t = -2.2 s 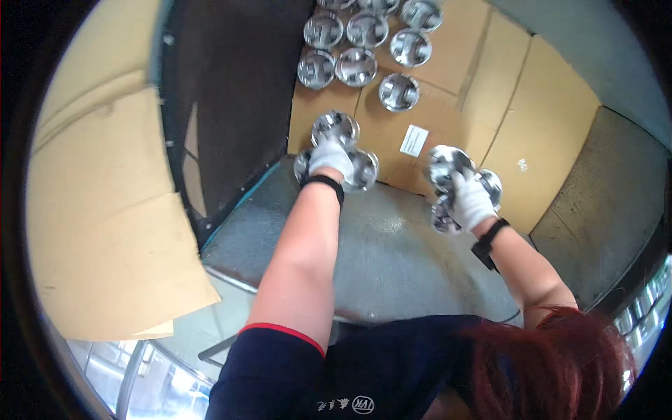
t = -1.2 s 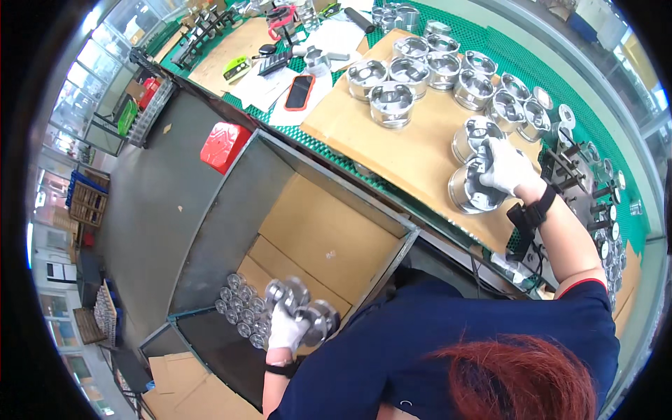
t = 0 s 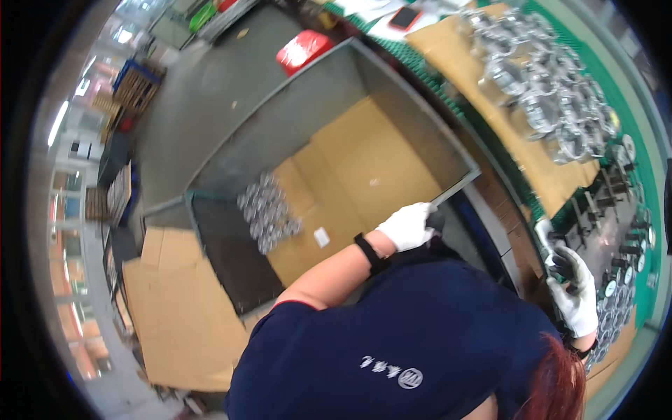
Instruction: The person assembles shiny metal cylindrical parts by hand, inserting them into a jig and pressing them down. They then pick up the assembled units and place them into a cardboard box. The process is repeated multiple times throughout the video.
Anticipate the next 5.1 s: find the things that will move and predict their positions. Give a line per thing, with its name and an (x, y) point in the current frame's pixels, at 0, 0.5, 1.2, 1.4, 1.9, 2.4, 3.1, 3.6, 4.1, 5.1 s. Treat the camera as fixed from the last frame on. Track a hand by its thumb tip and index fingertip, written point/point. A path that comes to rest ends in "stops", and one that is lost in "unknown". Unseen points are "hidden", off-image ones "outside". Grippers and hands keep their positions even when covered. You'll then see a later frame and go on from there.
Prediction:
pair of shiny metal pistons: hidden hidden (595, 317) (593, 314) (570, 375) (480, 416) (493, 398) (495, 394) (500, 400) (500, 400)
pair of shiny metal pistons: hidden hidden (601, 297) (601, 297) (592, 283) (579, 342) (513, 385) (519, 394) stops
pair of shiny metal pistons: hidden hidden (596, 338) (596, 338) (596, 338) (596, 338) (596, 338) (596, 338) (595, 340) (563, 388)
pair of shiny metal pistons: hidden hidden (593, 353) (593, 353) (593, 353) (593, 353) (593, 353) (593, 353) (593, 353) (532, 412)
left hand: (431, 230)/(433, 209) (445, 257)/(450, 238) (558, 313)/(564, 303) (567, 318)/(573, 309) (593, 289)/(598, 284) (582, 337)/(589, 336) (514, 388)/(513, 389) (521, 385)/(521, 392) (591, 343)/(605, 339) (557, 389)/(565, 393)
right hand: (552, 283)/(561, 248) (542, 324)/(559, 301) (592, 324)/(602, 311) (592, 316)/(599, 302) (564, 381)/(574, 374) (478, 416)/(485, 417) (492, 399)/(496, 399) (495, 394)/(499, 394) (561, 392)/(571, 390) (524, 416)/(533, 417)

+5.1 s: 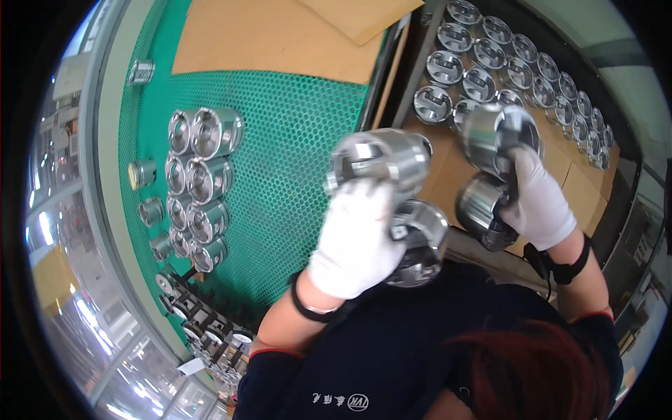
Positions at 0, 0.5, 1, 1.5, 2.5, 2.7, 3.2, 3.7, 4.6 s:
pair of shiny metal pistons: (391, 206) (441, 195) (435, 185) stops
pair of shiny metal pistons: (496, 175) (480, 210) (466, 203) stops
pair of shiny metal pistons: (200, 132) (200, 132) (200, 132) (200, 132) (256, 129) (394, 152) (570, 216) (560, 178) (536, 156)
pair of shiny metal pistons: (193, 177) (193, 177) (193, 177) (193, 177) (200, 171) (206, 174) (514, 157) (522, 144) (532, 137)
left hand: (403, 221)/(395, 182) (444, 199)/(446, 193) (437, 193)/(443, 183) (224, 161)/(198, 145) (200, 164)/(196, 164) (210, 163)/(199, 159) (494, 159)/(504, 124) (519, 149)/(524, 134) (474, 159)/(480, 131)
right hand: (509, 195)/(508, 154) (480, 221)/(485, 202) (463, 215)/(471, 198) (465, 201)/(474, 179) (274, 127)/(246, 116) (437, 161)/(407, 115) (568, 222)/(577, 206) (559, 185)/(559, 173) (536, 176)/(540, 175)

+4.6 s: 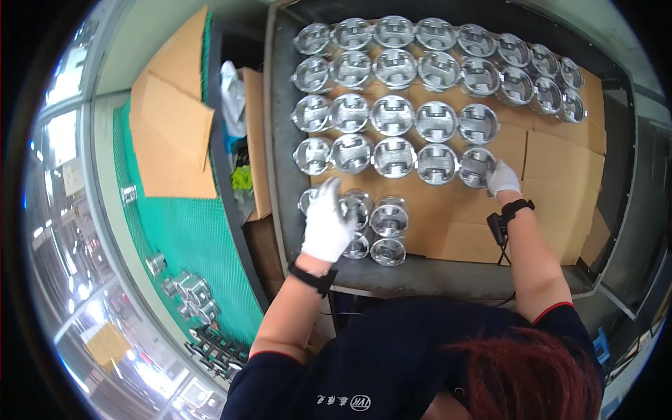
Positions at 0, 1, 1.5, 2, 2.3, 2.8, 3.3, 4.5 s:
pair of shiny metal pistons: (200, 309) (202, 290) (207, 285) (217, 301) (213, 297) (392, 312) (516, 323) (516, 292)
pair of shiny metal pistons: (189, 289) (189, 289) (195, 274) (246, 289) (528, 277) (612, 207) (615, 140) (602, 132)
left hand: (349, 206)/(339, 178) (203, 279)/(191, 278) (209, 277)/(195, 278) (209, 292)/(206, 287) (209, 290)/(196, 285) (398, 324)/(363, 291) (514, 335)/(527, 315) (516, 303)/(523, 282)
right hand: (487, 169)/(495, 163) (192, 262)/(180, 264) (197, 262)/(188, 265) (268, 295)/(242, 275) (529, 290)/(543, 266) (613, 210)/(616, 195) (619, 136)/(615, 133) (608, 130)/(605, 122)

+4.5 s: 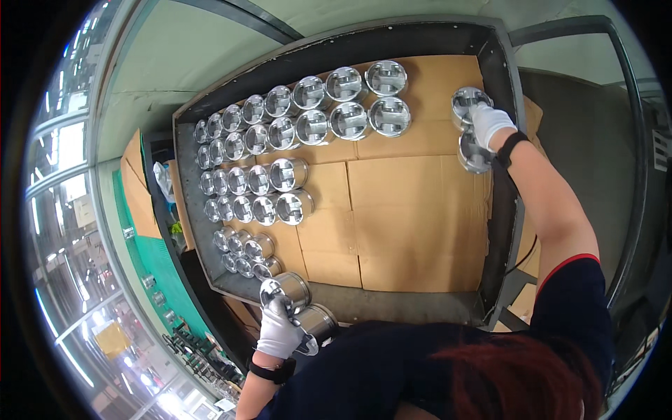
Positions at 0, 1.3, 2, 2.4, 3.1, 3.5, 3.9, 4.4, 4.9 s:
pair of shiny metal pistons: (299, 312) (419, 100) (426, 97) (426, 97) (426, 97) hidden hidden hidden hidden
pair of shiny metal pistons: (475, 129) (464, 102) (465, 99) (466, 95) outside hidden hidden hidden hidden
left hand: (291, 319)/(288, 303) (424, 105)/(418, 85) (470, 135)/(471, 127) (474, 125)/(476, 114) outside outside outside (263, 401)/(261, 401) (237, 393)/(238, 392)
right hand: (481, 123)/(478, 115) (503, 220)/(523, 201) (502, 218)/(520, 201) (502, 216)/(519, 201) (507, 217)/(529, 197) (387, 280)/(379, 262) (293, 307)/(275, 298) (232, 348)/(225, 349) (202, 357)/(205, 355)

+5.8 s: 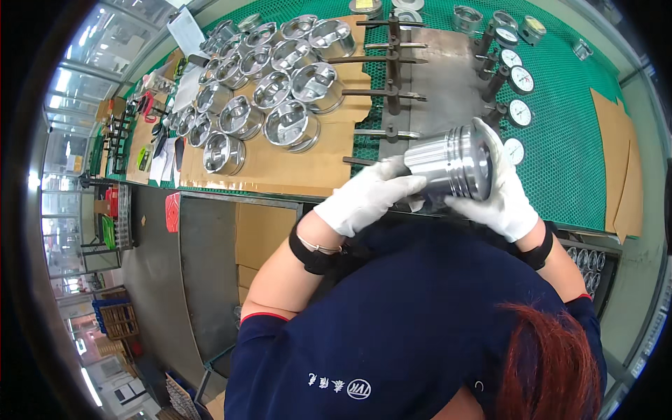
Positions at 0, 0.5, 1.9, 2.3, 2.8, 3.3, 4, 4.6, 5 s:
shiny metal piston: (449, 165) (464, 148) (464, 127) (481, 145) (573, 113) (515, 71) (524, 66) stops
shiny metal piston: (291, 126) (291, 126) (291, 126) (291, 126) (291, 126) (285, 129) (425, 151) (456, 150) (463, 131)
left hand: (418, 182)/(420, 161) (449, 180)/(449, 120) (451, 160)/(447, 101) (455, 156)/(456, 120) (320, 123)/(291, 95) (306, 137)/(294, 133) (384, 133)/(401, 140) (446, 177)/(448, 121) (453, 160)/(455, 104)
right hand: (448, 204)/(477, 121) (462, 185)/(486, 133) (459, 188)/(477, 158) (478, 182)/(495, 139) (575, 123)/(569, 117) (520, 72)/(512, 81) (462, 199)/(468, 118) (463, 189)/(477, 142) (462, 192)/(475, 159)

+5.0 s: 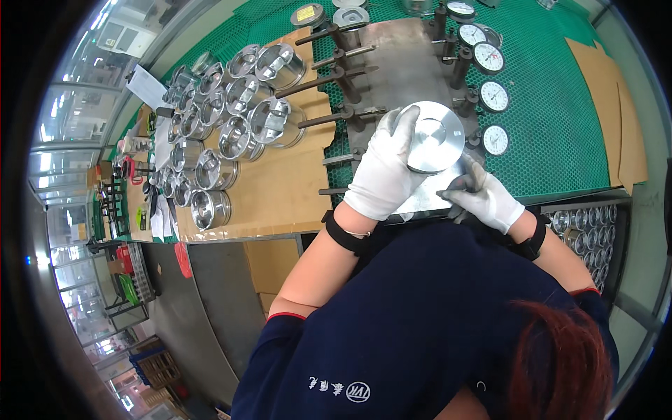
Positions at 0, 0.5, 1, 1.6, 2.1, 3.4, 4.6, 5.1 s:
shiny metal piston: (432, 138) (431, 137) (437, 159) (549, 90) (509, 50) (515, 45) stops
shiny metal piston: (276, 123) (276, 123) (276, 123) (272, 126) (272, 197) (432, 141) (449, 159) (561, 90)
left hand: (430, 167)/(417, 109) (430, 165)/(416, 106) (433, 162)/(421, 135) (285, 139)/(275, 119) (286, 178)/(274, 190) (429, 172)/(415, 113) (431, 161)/(424, 143) (255, 152)/(227, 143)
right hand: (448, 197)/(456, 153) (447, 196)/(456, 153) (454, 196)/(462, 143) (554, 93)/(546, 97) (521, 51)/(516, 64) (453, 198)/(456, 157) (463, 190)/(467, 134) (568, 95)/(558, 100)

